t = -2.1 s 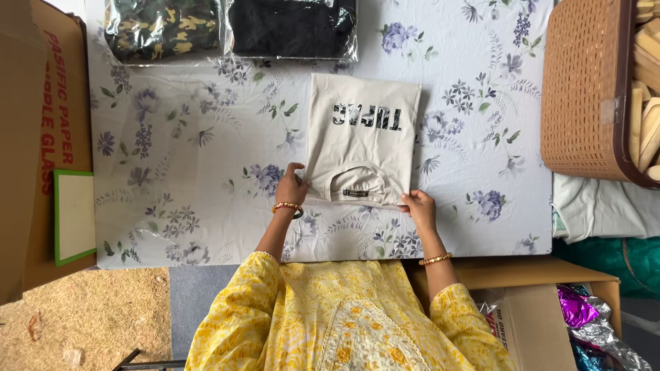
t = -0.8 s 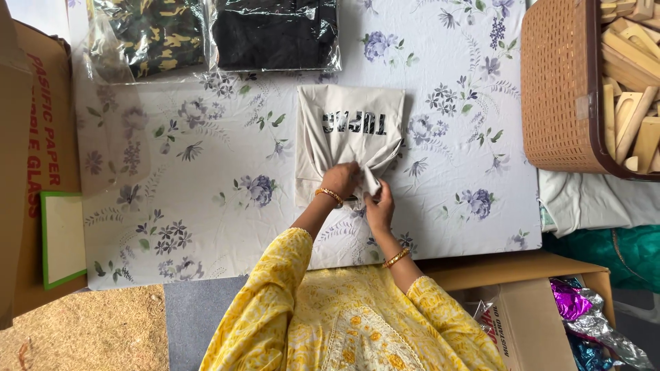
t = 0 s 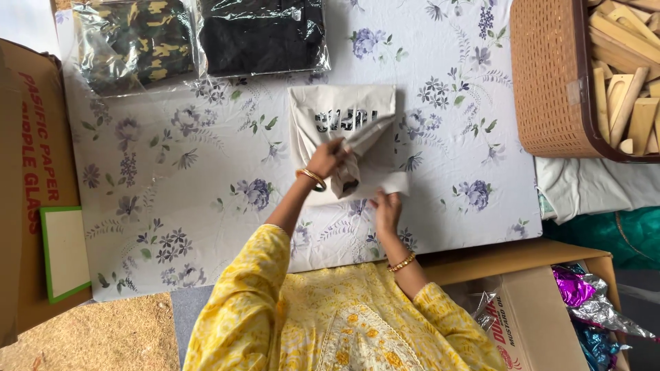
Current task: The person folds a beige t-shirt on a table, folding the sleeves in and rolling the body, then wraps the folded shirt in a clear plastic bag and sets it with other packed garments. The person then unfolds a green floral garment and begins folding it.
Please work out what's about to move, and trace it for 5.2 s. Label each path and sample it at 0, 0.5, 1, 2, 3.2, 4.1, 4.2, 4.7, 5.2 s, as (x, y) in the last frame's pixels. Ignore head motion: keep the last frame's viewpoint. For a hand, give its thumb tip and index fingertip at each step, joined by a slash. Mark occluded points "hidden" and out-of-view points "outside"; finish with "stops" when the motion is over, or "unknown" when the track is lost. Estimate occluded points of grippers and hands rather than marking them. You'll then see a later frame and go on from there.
beige printed t-shirt: (345, 142) (349, 165) (300, 168) (304, 175) (306, 150) (303, 156) (301, 154) (303, 157) (310, 159)
left hand: (350, 149)/(347, 141) (182, 120)/(193, 123) (188, 201)/(177, 192) (200, 150)/(177, 143) (279, 180)/(273, 156) (244, 171)/(240, 166) (239, 166)/(231, 156) (234, 181)/(234, 167) (269, 140)/(266, 115)
right hand: (379, 188)/(378, 187) (503, 138)/(503, 142) (415, 167)/(428, 158) (400, 115)/(414, 96) (478, 174)/(491, 168) (392, 165)/(384, 148) (395, 163)/(387, 146) (411, 155)/(409, 139) (400, 142)/(397, 133)

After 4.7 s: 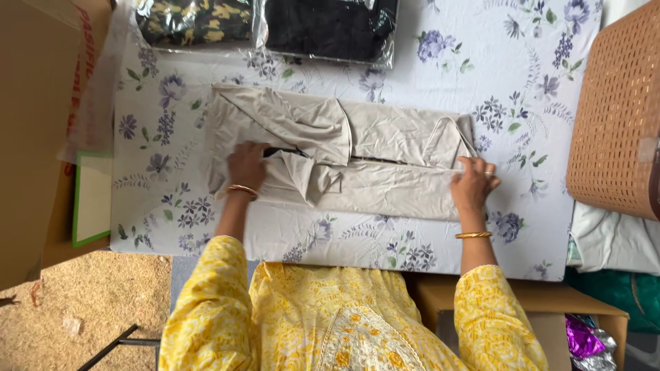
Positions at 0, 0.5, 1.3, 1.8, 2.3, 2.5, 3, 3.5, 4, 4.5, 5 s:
beige printed t-shirt: (343, 155) (350, 157) (353, 161) (357, 166) (352, 160) (357, 159) (356, 160) (361, 161) (356, 158) (361, 163) (360, 164)
left hand: (267, 164)/(269, 149) (312, 129)/(314, 101) (226, 173)/(227, 164) (232, 196)/(228, 189) (241, 108)/(241, 87) (238, 107)/(240, 99) (237, 111)/(234, 107) (231, 109)/(231, 92) (255, 190)/(248, 171) (296, 129)/(298, 103) (277, 138)/(269, 134)
right hand: (456, 175)/(459, 159) (446, 159)/(447, 149) (484, 182)/(488, 179) (490, 185)/(495, 179) (473, 132)/(475, 116) (489, 137)/(490, 116) (486, 134)/(496, 135) (499, 131)/(509, 123) (336, 187)/(331, 171) (326, 140)/(337, 113) (345, 141)/(352, 122)

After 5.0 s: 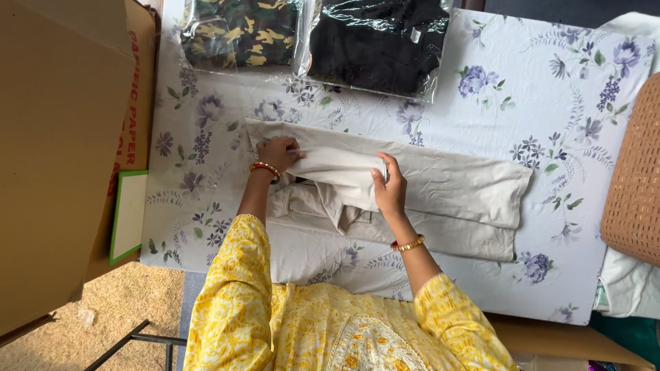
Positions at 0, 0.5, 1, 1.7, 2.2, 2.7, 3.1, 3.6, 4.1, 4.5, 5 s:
beige printed t-shirt: (384, 193) (380, 191) (378, 189) (367, 184) (387, 201) (385, 192) (384, 184) (386, 183) (382, 189) (385, 188) (387, 185)
left hand: (304, 158)/(296, 154) (298, 159)/(290, 142) (275, 151)/(277, 140) (321, 197)/(309, 181) (323, 254)/(324, 247) (318, 177)/(325, 160) (277, 186)/(281, 178) (267, 174)/(266, 166) (260, 168)/(264, 165) (272, 182)/(264, 166) (256, 181)/(255, 175)
right hand: (371, 170)/(380, 153) (365, 172)/(369, 164) (377, 168)/(384, 144) (397, 228)/(392, 220) (403, 243)/(397, 233) (498, 222)/(507, 215) (511, 200)/(516, 196) (336, 226)/(336, 211) (378, 164)/(385, 146) (361, 179)/(381, 150) (379, 206)/(381, 187)

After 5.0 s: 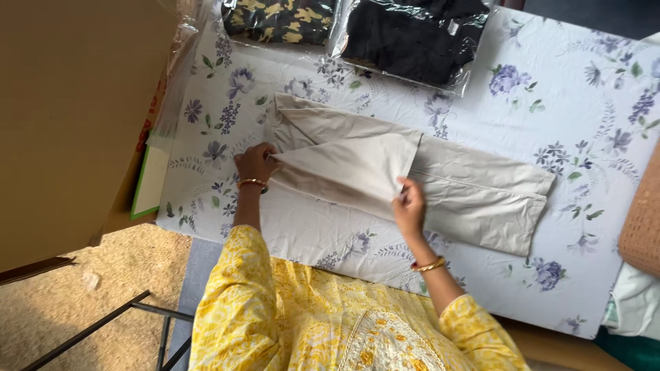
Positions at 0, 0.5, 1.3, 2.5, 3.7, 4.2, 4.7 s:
beige printed t-shirt: (404, 177) (401, 175) (400, 176) (393, 177) (397, 177) (380, 168) (382, 165)
left hand: (273, 159)/(273, 153) (259, 166)/(263, 161) (396, 194)/(405, 166) (381, 161)/(383, 158) (474, 220)/(475, 215) (469, 198)/(468, 182) (491, 180)/(494, 151)
right hand: (394, 197)/(399, 178) (389, 208)/(398, 187) (501, 209)/(528, 195) (402, 188)/(403, 184) (511, 224)/(539, 210) (456, 235)/(467, 215) (486, 240)/(494, 222)

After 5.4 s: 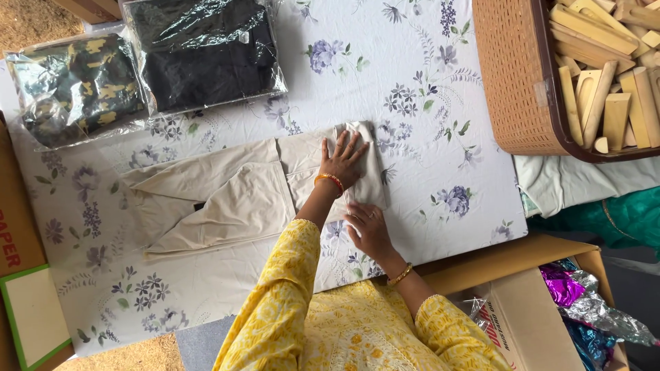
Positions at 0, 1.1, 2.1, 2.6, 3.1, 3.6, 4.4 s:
beige printed t-shirt: (258, 190) (251, 205) (210, 223) (192, 230) (243, 206) (246, 204) (233, 211)
left hand: (362, 175)/(367, 143) (333, 208)/(329, 196) (182, 270)/(175, 261) (170, 271)/(161, 267) (330, 239)/(329, 223) (353, 220)/(338, 200) (314, 233)/(310, 202)
right hand: (350, 227)/(345, 216) (331, 162)/(330, 163) (153, 200)/(148, 194) (132, 202)/(122, 198) (346, 135)/(337, 134) (340, 160)/(320, 153) (302, 152)/(295, 161)

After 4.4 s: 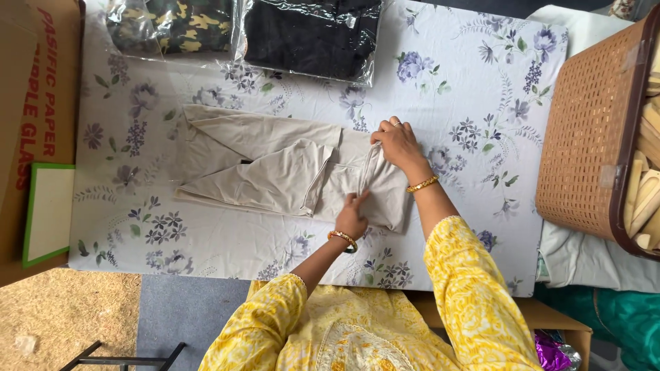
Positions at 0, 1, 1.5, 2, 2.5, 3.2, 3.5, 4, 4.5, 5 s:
beige printed t-shirt: (296, 170) (298, 164) (300, 167) (298, 163) (282, 167) (265, 164) (266, 168) (251, 169) (374, 145) (366, 188)
left hand: (362, 220)/(370, 190) (368, 211)/(373, 193) (354, 204)/(345, 196) (404, 245)/(418, 217) (376, 238)/(390, 221) (265, 192)/(251, 180) (222, 197)/(213, 197) (221, 200)/(219, 193) (308, 152)/(322, 145) (309, 212)/(317, 203)
right hand: (386, 142)/(376, 147) (376, 149)/(366, 151) (405, 152)/(400, 140) (409, 158)/(411, 138) (394, 131)/(392, 119) (260, 115)/(254, 111) (215, 124)/(213, 116) (252, 129)/(234, 110) (442, 168)/(442, 158) (399, 228)/(396, 221)

